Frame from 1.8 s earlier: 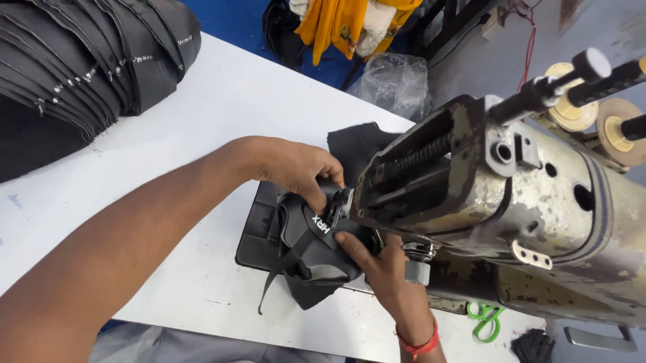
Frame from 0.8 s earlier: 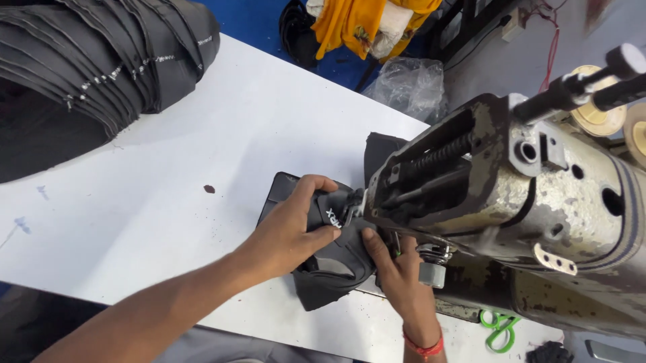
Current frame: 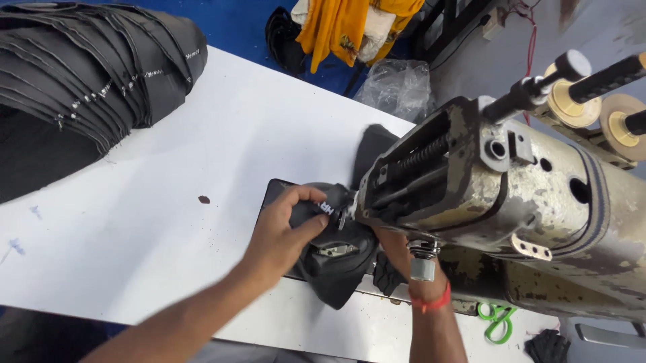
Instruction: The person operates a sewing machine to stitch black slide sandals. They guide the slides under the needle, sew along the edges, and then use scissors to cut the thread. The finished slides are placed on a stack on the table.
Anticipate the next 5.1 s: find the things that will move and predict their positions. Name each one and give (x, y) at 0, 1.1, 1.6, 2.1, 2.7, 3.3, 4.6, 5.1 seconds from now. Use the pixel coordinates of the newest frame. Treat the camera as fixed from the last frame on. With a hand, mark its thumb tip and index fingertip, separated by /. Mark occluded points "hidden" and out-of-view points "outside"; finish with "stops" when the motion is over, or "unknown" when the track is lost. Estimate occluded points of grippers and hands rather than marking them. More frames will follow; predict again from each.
black shoe upper with HRX heel: (333, 242) (315, 245) (330, 261) (330, 256) (334, 263) (315, 262) (330, 258) (333, 260)
black shoe upper with HRX heel: (373, 149) (373, 149) (237, 227) (230, 234) (223, 279) (257, 224) hidden hidden
green-handled thread snips: hidden (393, 266) hidden hidden (408, 324) (319, 246) (411, 265) (376, 256)
left hand: (331, 224)/(329, 206) (336, 213)/(323, 207) (332, 232)/(313, 213) (311, 234)/(297, 225) (304, 212)/(281, 205) (271, 206)/(252, 200) (314, 270)/(328, 229) (323, 237)/(325, 229)
right hand: (394, 209)/(388, 190) (366, 251)/(374, 237) (379, 235)/(378, 221) (409, 254)/(407, 251) (408, 330)/(420, 321) (308, 251)/(339, 253) (391, 263)/(387, 244) (341, 266)/(355, 261)

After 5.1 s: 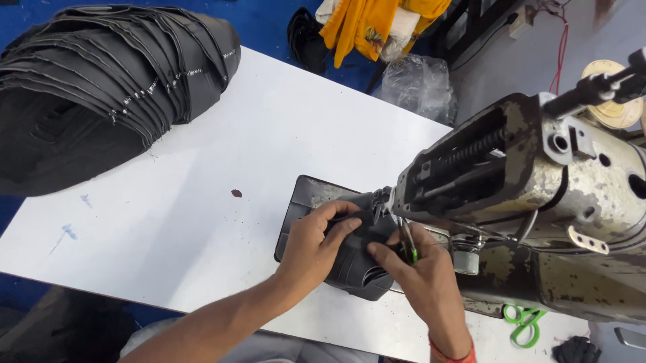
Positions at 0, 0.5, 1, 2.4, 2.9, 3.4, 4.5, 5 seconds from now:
black shoe upper with HRX heel: (361, 247) (361, 249) (362, 250) (366, 248) (363, 246) (359, 242) (353, 226) (355, 227)
green-handled thread snips: (408, 242) (417, 243) (416, 243) (433, 247) (419, 242) (418, 239) (412, 271) (393, 279)
left hand: (357, 222)/(357, 215) (359, 234)/(358, 218) (366, 233)/(361, 219) (366, 233)/(360, 219) (366, 236)/(354, 209) (364, 231)/(360, 222) (359, 228)/(356, 198) (361, 240)/(359, 203)
right hand: (373, 251)/(386, 247) (389, 240)/(392, 235) (385, 242)/(383, 236) (406, 239)/(403, 229) (384, 234)/(395, 222) (383, 231)/(391, 220) (386, 250)/(416, 232) (349, 275)/(392, 220)

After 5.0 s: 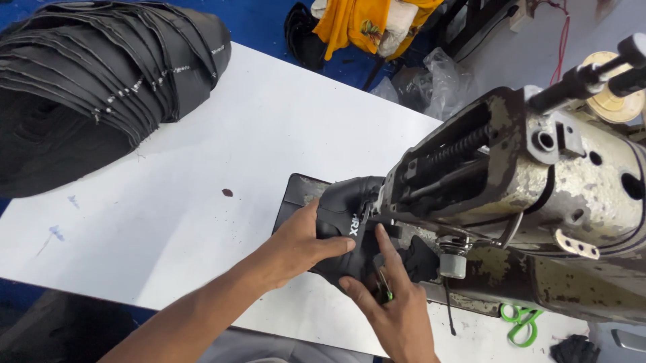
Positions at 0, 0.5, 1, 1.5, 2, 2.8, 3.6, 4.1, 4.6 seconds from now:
black shoe upper with HRX heel: (348, 230) (349, 222) (353, 208) (353, 204) (350, 202) (350, 204) (338, 225) (355, 214) (365, 207)
green-handled thread snips: (385, 284) (384, 273) (379, 294) (363, 295) (397, 278) (401, 279) (373, 285) (385, 262) (391, 258)
left hand: (351, 245)/(351, 206) (352, 233)/(356, 197) (354, 225)/(354, 183) (355, 223)/(352, 172) (354, 216)/(345, 176) (343, 209)/(331, 220) (344, 232)/(345, 200) (353, 230)/(355, 196) (357, 227)/(356, 191)
right hand: (340, 280)/(384, 224) (342, 270)/(384, 220) (352, 273)/(373, 243) (348, 275)/(361, 245) (374, 260)/(379, 231) (377, 259)/(380, 230) (370, 265)/(367, 236) (392, 252)/(378, 222) (396, 238)/(384, 217)

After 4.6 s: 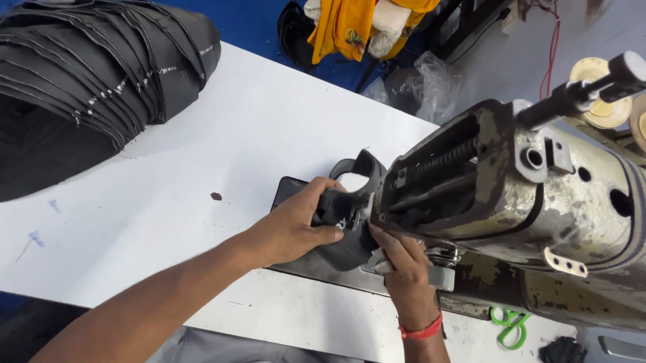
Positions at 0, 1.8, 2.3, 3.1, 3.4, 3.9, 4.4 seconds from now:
black shoe upper with HRX heel: (351, 214) (342, 186) stops
black shoe upper: hidden hidden (21, 158) (210, 235) (222, 241) (341, 350) (341, 347)
black HRX heel patch with pull strap: hidden (403, 273) (399, 281) (393, 297) (348, 350) outside outside
green-handled thread snips: (378, 265) hidden hidden (435, 317) (382, 359) outside outside
left hand: (343, 235)/(342, 197) (206, 108)/(212, 84) outside (236, 297)/(226, 237) (255, 311)/(237, 294) outside outside/(339, 336)
right hand: (383, 244)/(371, 224) (401, 276)/(415, 260) (459, 271)/(462, 264) (403, 303)/(399, 292) (362, 348)/(363, 348) outside (402, 354)/(404, 352)

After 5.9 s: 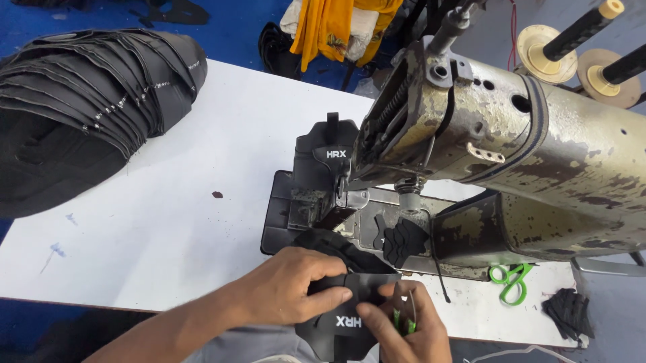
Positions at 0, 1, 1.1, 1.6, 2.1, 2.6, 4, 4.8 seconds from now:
black shoe upper: (338, 292) (330, 295) (332, 296) (333, 294) (330, 293) (330, 282) (326, 215) (327, 215)
black HRX heel patch with pull strap: (351, 322) (337, 308) (339, 309) (338, 307) (336, 305) (333, 292) (331, 213) (333, 212)
green-handled thread snips: (404, 311) (392, 278) (394, 278) (393, 279) (396, 276) (394, 266) (383, 193) hidden
left hand: (346, 297)/(333, 290) (338, 288)/(318, 285) (338, 289)/(318, 285) (337, 288)/(320, 283) (333, 285)/(314, 280) (332, 269)/(318, 268) (330, 189)/(334, 195) (329, 191)/(328, 194)
right hand: (368, 308)/(385, 295) (346, 298)/(376, 275) (346, 299)/(377, 275) (347, 300)/(379, 273) (349, 296)/(372, 273) (349, 284)/(366, 262) (342, 207)/(360, 192) (344, 205)/(362, 192)

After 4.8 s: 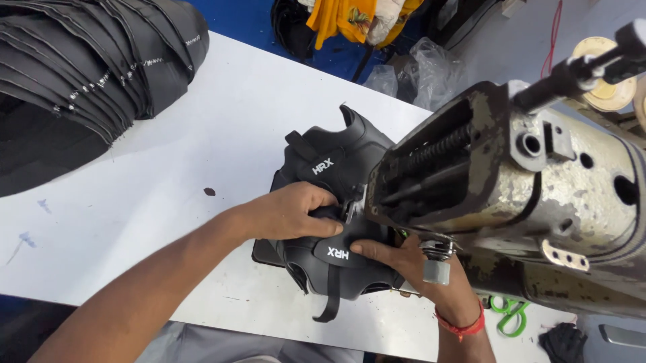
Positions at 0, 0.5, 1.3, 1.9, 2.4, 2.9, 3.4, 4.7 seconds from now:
black shoe upper: (333, 254) (336, 249) (329, 247) (329, 252) (333, 252) (335, 247) (324, 243) (327, 227)
black HRX heel patch with pull strap: (339, 252) (338, 242) (334, 235) (332, 233) (336, 234) (333, 227) (338, 203) (330, 198)
green-handled thread snips: hidden hidden hidden hidden hidden (403, 234) (391, 242) hidden
left hand: (338, 230)/(335, 226) (330, 241)/(317, 218) (310, 196)/(307, 161) (349, 250)/(329, 212) (341, 250)/(325, 209) (335, 244)/(320, 193) (338, 222)/(346, 164) (336, 216)/(318, 179)
right hand: (354, 247)/(375, 228) (355, 236)/(359, 222) (356, 245)/(366, 225) (365, 242)/(365, 223) (364, 242)/(368, 222) (372, 233)/(375, 222) (369, 229)/(381, 224) (372, 193)/(374, 177)

